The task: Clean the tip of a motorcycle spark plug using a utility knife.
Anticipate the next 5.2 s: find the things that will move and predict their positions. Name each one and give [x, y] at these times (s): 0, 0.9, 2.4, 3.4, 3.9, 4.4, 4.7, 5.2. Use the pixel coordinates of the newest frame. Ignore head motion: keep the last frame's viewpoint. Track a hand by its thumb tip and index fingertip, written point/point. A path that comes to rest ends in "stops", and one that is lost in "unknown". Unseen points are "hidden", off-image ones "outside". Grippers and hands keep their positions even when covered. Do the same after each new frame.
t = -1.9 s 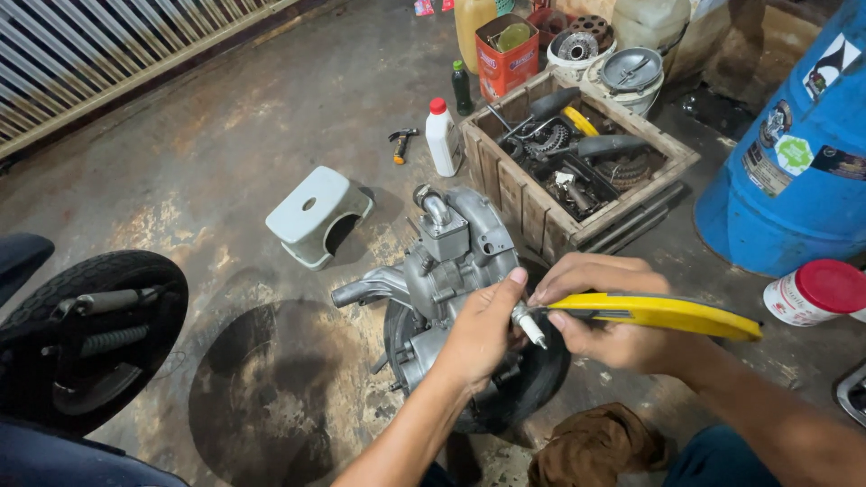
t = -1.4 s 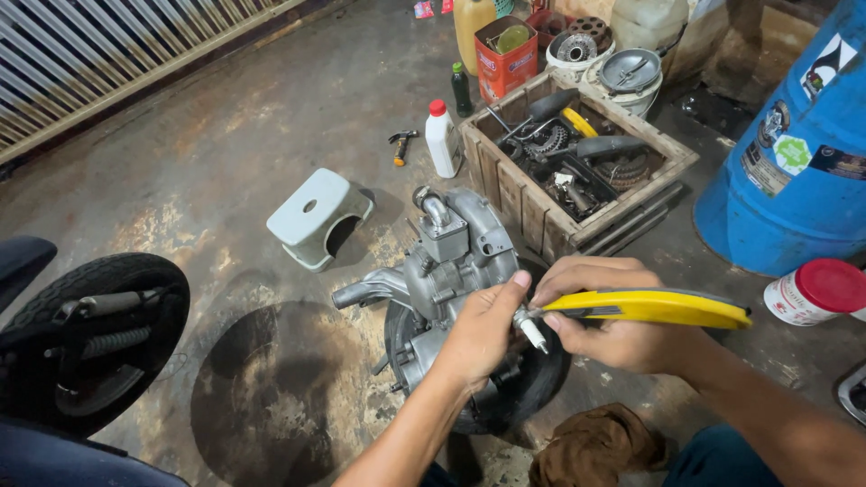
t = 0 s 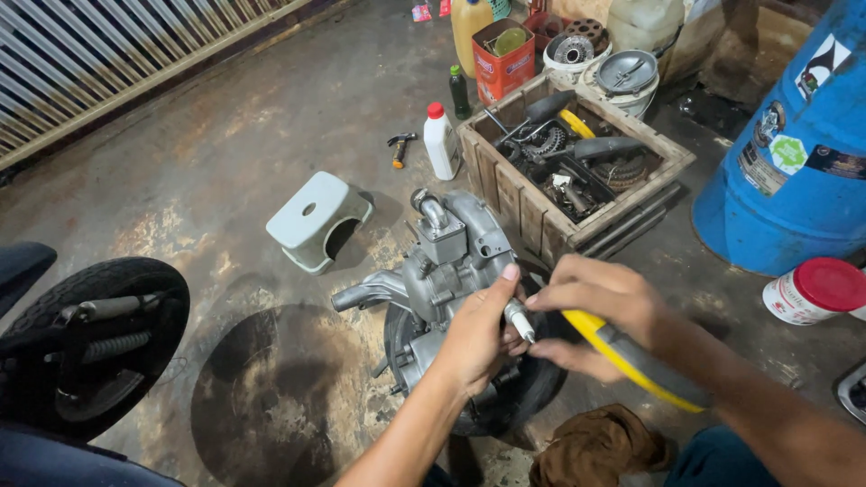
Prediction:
spark plug: [520, 321] [523, 300] [532, 310] [540, 306] stops
yellow utility knife: [628, 357] [661, 313] [649, 285] [647, 268] [636, 262] stops
left hand: [508, 264]/[519, 315] [492, 276]/[515, 272] [509, 282]/[525, 275] [517, 285]/[529, 275] [512, 286]/[523, 277] [514, 281]/[523, 273] stops
right hand: [542, 337]/[534, 308] [588, 287]/[555, 261] [547, 305]/[548, 288] [557, 300]/[547, 276] stops

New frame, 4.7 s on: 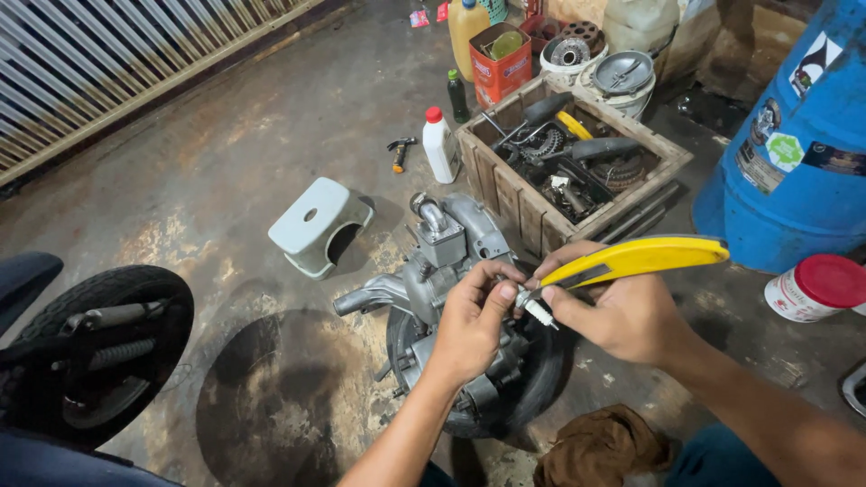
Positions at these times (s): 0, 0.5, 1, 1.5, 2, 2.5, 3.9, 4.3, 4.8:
spark plug: [533, 306] [535, 301] [534, 297] [531, 307] [540, 292] [510, 265] [516, 280] stops
yellow utility knife: [632, 258] [634, 265] [632, 267] [666, 245] [676, 244] [659, 259] [652, 269] [644, 274] [638, 280]
left hand: [510, 283]/[519, 276] [512, 280]/[520, 276] [509, 278]/[517, 275] [505, 283]/[519, 278] [507, 285]/[515, 280] [492, 276]/[518, 262] [502, 284]/[521, 268] stops
right hand: [549, 297]/[540, 272] [549, 299]/[543, 273] [548, 302]/[540, 274] [571, 285]/[563, 264] [575, 278]/[569, 249] [568, 278]/[566, 248] [560, 289]/[552, 264] [554, 291]/[546, 267] [548, 294]/[543, 272]

